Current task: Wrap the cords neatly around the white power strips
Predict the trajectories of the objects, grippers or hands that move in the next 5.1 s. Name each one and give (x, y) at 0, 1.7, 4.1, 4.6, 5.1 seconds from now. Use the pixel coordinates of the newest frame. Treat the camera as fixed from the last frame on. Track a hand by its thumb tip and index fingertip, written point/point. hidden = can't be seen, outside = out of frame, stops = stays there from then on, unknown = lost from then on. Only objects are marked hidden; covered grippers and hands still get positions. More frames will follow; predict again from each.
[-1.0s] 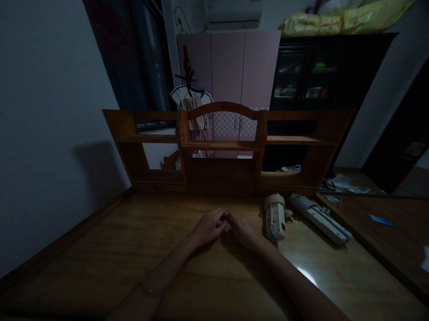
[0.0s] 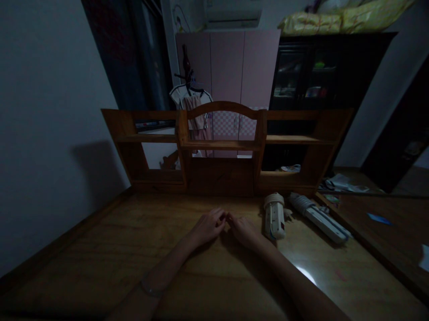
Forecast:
cream power strip with beige cord: (275, 217) (270, 213) hidden hidden (97, 225)
white power strip with grey cord: (320, 218) (320, 218) (309, 210) (311, 210) (243, 213)
left hand: (224, 221)/(226, 221) (216, 213)/(219, 216) unknown
right hand: (232, 226)/(227, 219) (269, 211)/(275, 201) (306, 209)/(300, 201) (320, 220)/(326, 219) unknown

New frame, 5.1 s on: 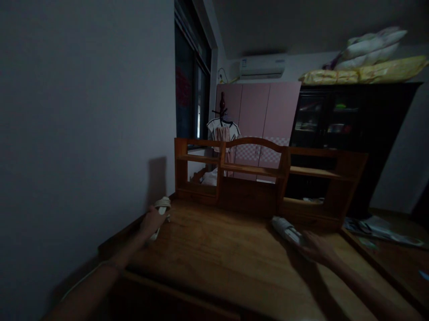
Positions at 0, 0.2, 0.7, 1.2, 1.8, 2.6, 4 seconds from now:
cream power strip with beige cord: (160, 217) (167, 214) (167, 221) (172, 222) stops
white power strip with grey cord: (267, 231) (235, 226) (195, 215) stops
left hand: (170, 211)/(155, 209) (174, 214)/(163, 206) (182, 220)/(172, 209) (184, 207)/(173, 198) (230, 214)/(231, 214) (228, 213)/(227, 215) (206, 209)/(197, 202)

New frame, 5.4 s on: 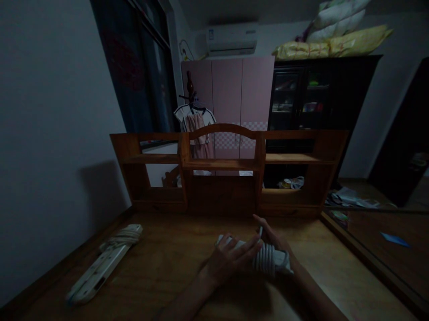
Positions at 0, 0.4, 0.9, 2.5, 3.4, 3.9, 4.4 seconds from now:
white power strip with grey cord: (253, 255) (249, 247) (229, 232) (264, 270) (209, 224) (241, 238) (253, 246)
left hand: (243, 253)/(260, 247) (244, 259)/(248, 229) (234, 235)/(225, 222) (251, 285)/(260, 260) (218, 223)/(198, 210) (241, 253)/(230, 227) (250, 267)/(256, 239)
right hand: (261, 235)/(257, 218) (273, 226)/(274, 214) (270, 226)/(274, 230) unknown

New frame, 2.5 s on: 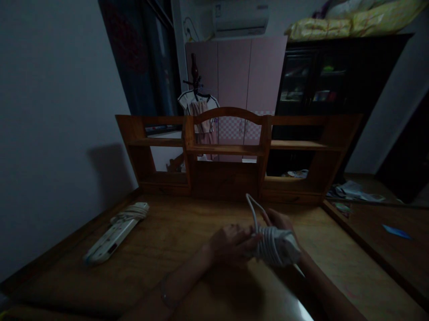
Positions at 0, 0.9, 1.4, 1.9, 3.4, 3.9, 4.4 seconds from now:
white power strip with grey cord: (263, 244) (212, 203) (242, 216) (254, 224) (248, 225) (254, 229) (229, 204)
left hand: (250, 258)/(260, 236) (220, 203)/(202, 190) (242, 230)/(232, 205) (249, 242)/(257, 217) (244, 242)/(251, 216) (248, 249)/(251, 215) (234, 214)/(219, 192)

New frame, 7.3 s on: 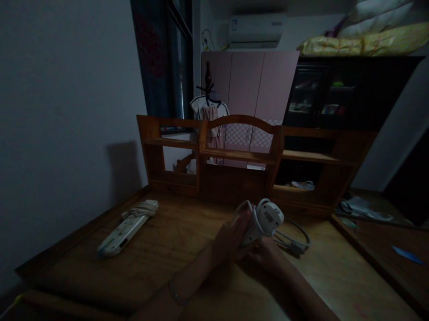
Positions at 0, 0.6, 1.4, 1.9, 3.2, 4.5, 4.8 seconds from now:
white power strip with grey cord: (257, 226) (260, 227) (245, 212) (257, 227) (233, 219) (243, 216) (255, 229)
left hand: (255, 246)/(247, 214) (257, 244)/(254, 213) (249, 228)/(239, 201) (257, 247)/(251, 210) (230, 209)/(232, 214) (249, 228)/(237, 203) (255, 245)/(250, 212)
right hand: (249, 248)/(246, 243) (269, 225)/(268, 223) (261, 225)/(256, 215) (282, 220)/(264, 205) (260, 224)/(266, 205) unknown

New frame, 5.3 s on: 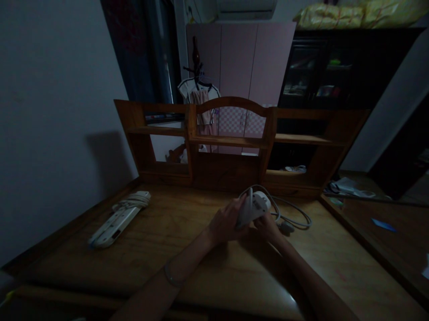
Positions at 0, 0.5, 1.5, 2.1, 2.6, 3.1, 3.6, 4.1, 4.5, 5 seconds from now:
white power strip with grey cord: (248, 212) (243, 210) (231, 202) (228, 201) (234, 207) (231, 206) (242, 211) (243, 213) (246, 214) (247, 216)
left hand: (247, 225)/(244, 196) (248, 219)/(236, 191) (238, 207)/(236, 186) (239, 205)/(230, 184) (241, 214)/(239, 190) (237, 212)/(240, 189) (244, 222)/(250, 197) (245, 223)/(252, 199) (246, 224)/(254, 203) (247, 227)/(256, 206)
right hand: (251, 213)/(247, 209) (254, 210)/(249, 208) (250, 208)/(248, 212) (251, 208)/(249, 211) (249, 212)/(249, 218) (268, 198)/(268, 207) (278, 196)/(278, 203) (289, 194)/(285, 201) stops

